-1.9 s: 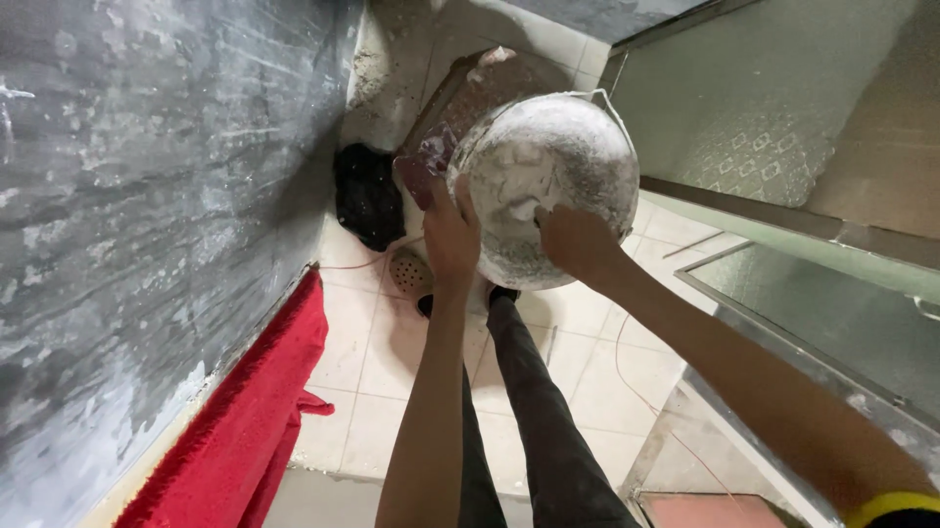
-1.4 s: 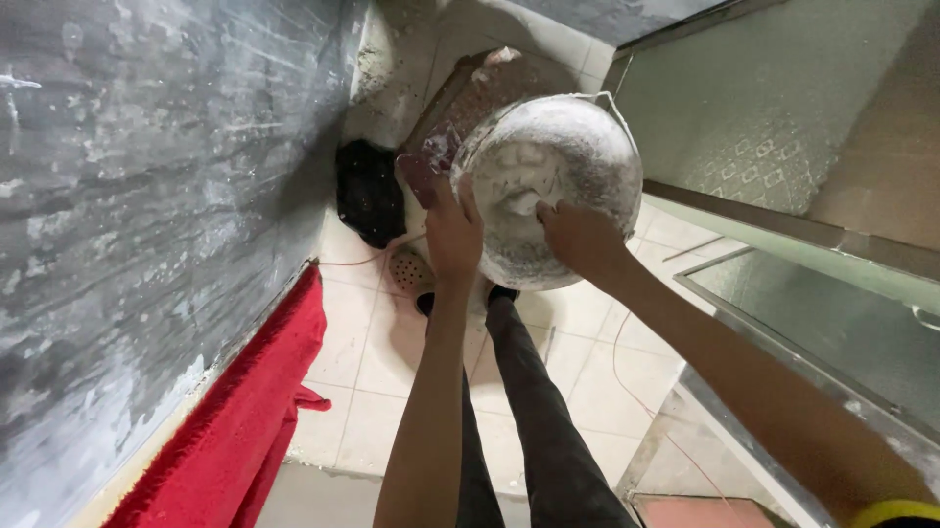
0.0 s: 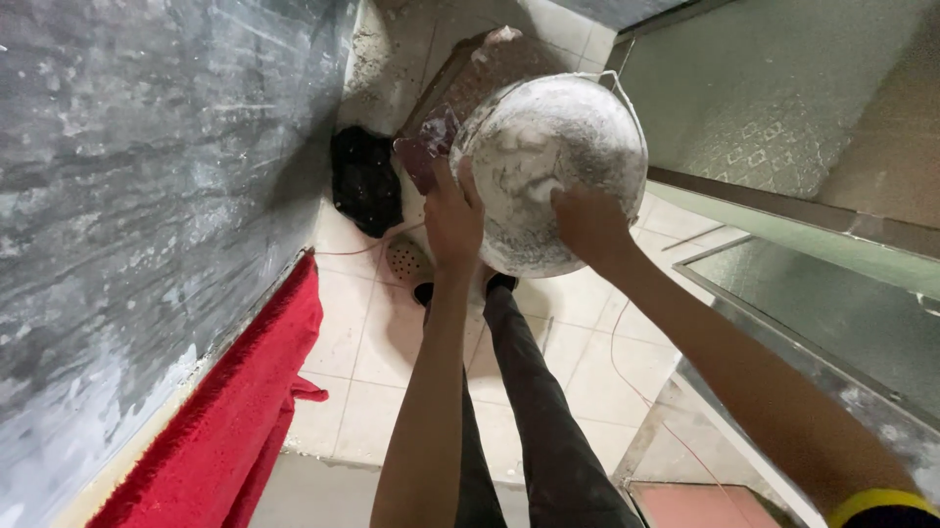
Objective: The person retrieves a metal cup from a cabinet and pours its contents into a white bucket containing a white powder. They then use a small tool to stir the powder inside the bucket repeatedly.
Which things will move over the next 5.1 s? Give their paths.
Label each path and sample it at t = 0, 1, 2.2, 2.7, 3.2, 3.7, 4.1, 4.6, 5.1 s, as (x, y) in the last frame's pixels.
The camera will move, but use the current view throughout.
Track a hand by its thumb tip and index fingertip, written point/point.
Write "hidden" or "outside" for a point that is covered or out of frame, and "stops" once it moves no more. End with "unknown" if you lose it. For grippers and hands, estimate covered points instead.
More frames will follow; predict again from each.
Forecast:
small black-handled trowel: (549, 191) (548, 210) (538, 220) (541, 213) (545, 202) (543, 185) (534, 197) (528, 171) (536, 175)
right hand: (564, 210)/(565, 209) (570, 224)/(565, 221) (553, 237)/(557, 234) (554, 233)/(560, 223) (560, 217)/(562, 216) (561, 211)/(561, 206) (555, 218)/(551, 205) (547, 199)/(542, 184) (553, 204)/(545, 187)

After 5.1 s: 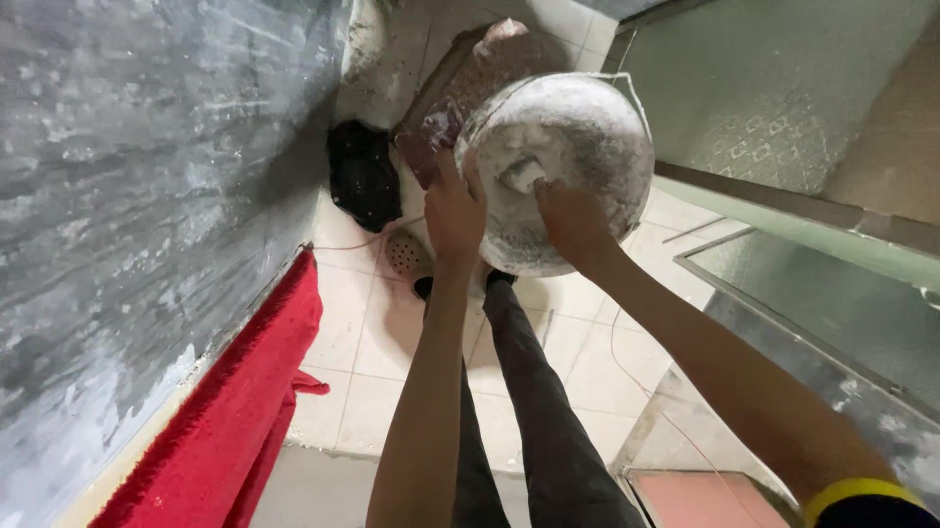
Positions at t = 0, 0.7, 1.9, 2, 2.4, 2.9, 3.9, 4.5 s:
small black-handled trowel: (532, 176) (551, 190) (548, 200) (555, 188) (542, 196) (531, 198) (525, 216) (515, 216)
right hand: (549, 205)/(541, 187) (573, 208)/(569, 197) (565, 215)/(566, 214) (569, 208)/(570, 205) (559, 220)/(558, 213) (556, 226)/(544, 208) (532, 222)/(540, 237) (527, 226)/(534, 235)

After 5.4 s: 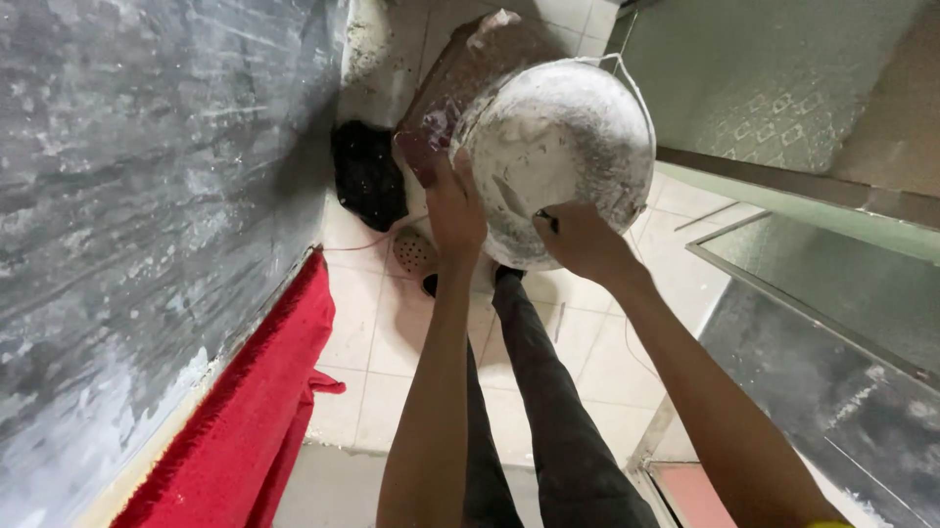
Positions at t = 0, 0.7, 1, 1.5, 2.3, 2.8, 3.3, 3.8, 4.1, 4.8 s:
white plaster-coated bucket: (554, 164) (550, 168) (543, 169) (545, 175) (539, 179) (542, 175) stops
small black-handled trowel: (523, 207) (528, 172) (538, 195) (559, 183) (531, 207) (525, 178) (550, 165) (551, 178) (548, 210) (544, 202)
left hand: (464, 153)/(459, 150) (459, 163)/(457, 176) (456, 163)/(456, 175) (459, 166)/(454, 174) (454, 174)/(449, 180) (456, 168)/(449, 174) (458, 167)/(451, 172) (458, 164)/(451, 171) (458, 167)/(451, 171) (459, 167)/(447, 164)
right hand: (530, 224)/(545, 237) (539, 188)/(542, 176) (558, 208)/(554, 201) (573, 204)/(578, 197) (545, 216)/(549, 213) (542, 197)/(545, 186) (563, 180)/(569, 181) (574, 204)/(576, 200) (555, 227)/(567, 227) (562, 209)/(563, 209)

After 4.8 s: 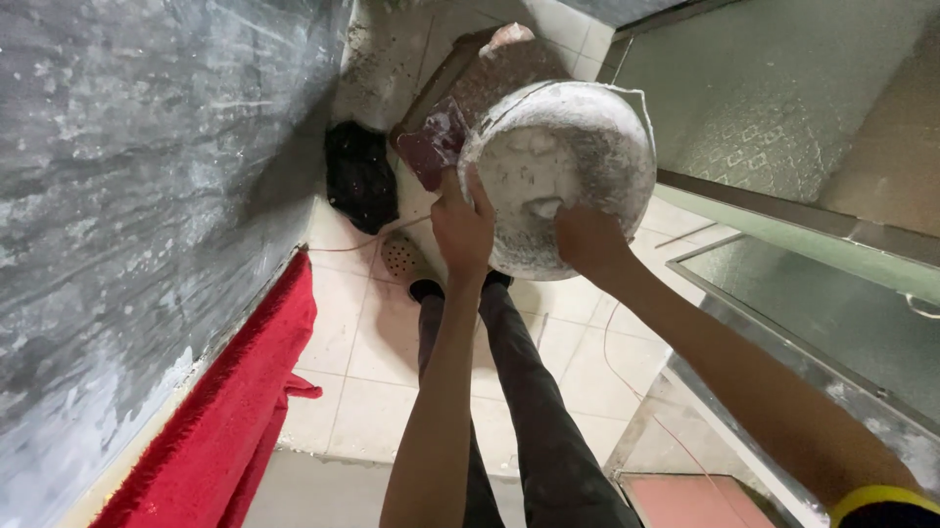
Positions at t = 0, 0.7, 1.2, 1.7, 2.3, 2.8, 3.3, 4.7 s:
small black-handled trowel: (551, 210) (533, 189) (561, 217) (554, 191) (547, 214) (537, 214) (544, 189) (541, 176)
right hand: (569, 218)/(568, 217) (551, 216)/(551, 205) (571, 232)/(578, 231) (566, 209)/(568, 207) (566, 226)/(570, 230) (557, 228)/(553, 222) (560, 211)/(563, 207) (553, 199)/(555, 186)

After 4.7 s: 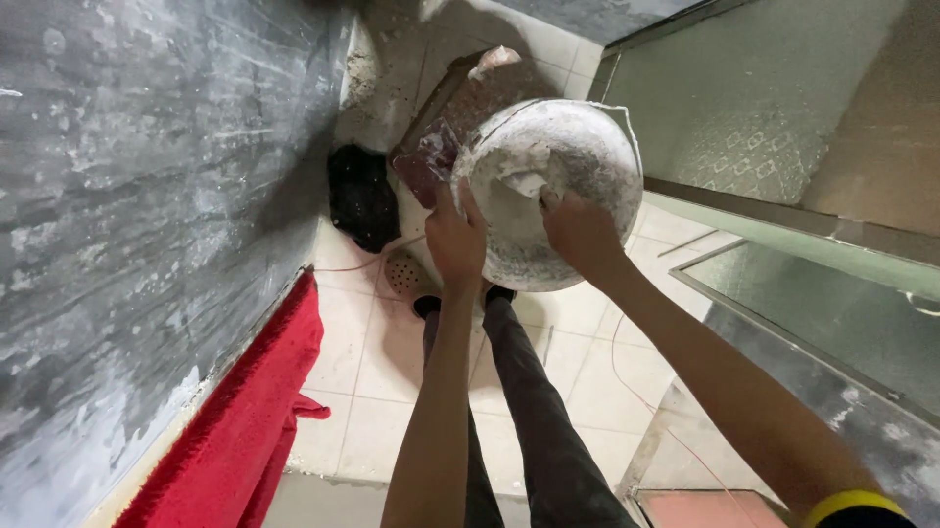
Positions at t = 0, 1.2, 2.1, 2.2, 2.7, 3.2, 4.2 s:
small black-handled trowel: (533, 188) (539, 201) (549, 181) (555, 207) (535, 184) (552, 212) (546, 223)
right hand: (546, 210)/(547, 197) (540, 209)/(545, 201) (557, 205)/(565, 187) (565, 223)/(570, 219) (552, 204)/(557, 191) (569, 222)/(571, 218) (561, 243)/(560, 240)

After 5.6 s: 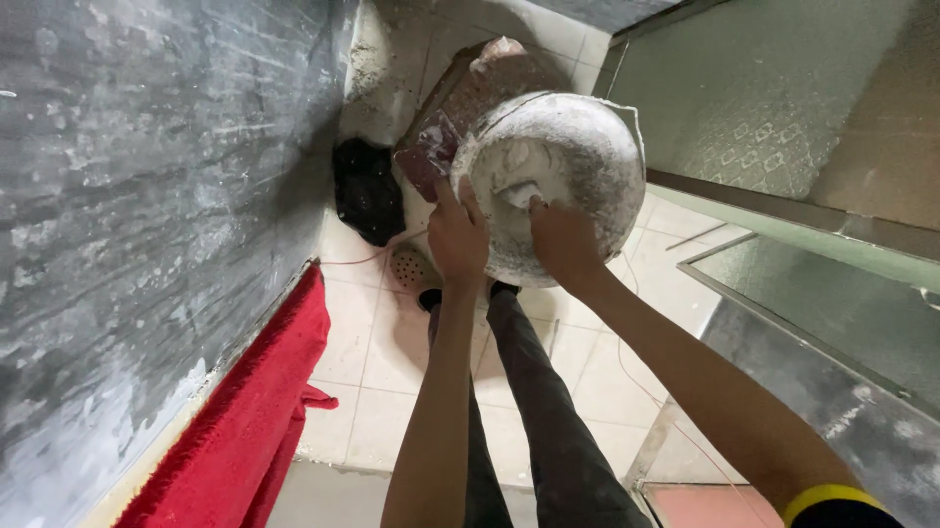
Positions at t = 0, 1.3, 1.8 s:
small black-handled trowel: (527, 197) (521, 215) (532, 220)
right hand: (546, 223)/(540, 204) (548, 234)/(542, 225) (558, 240)/(548, 229)

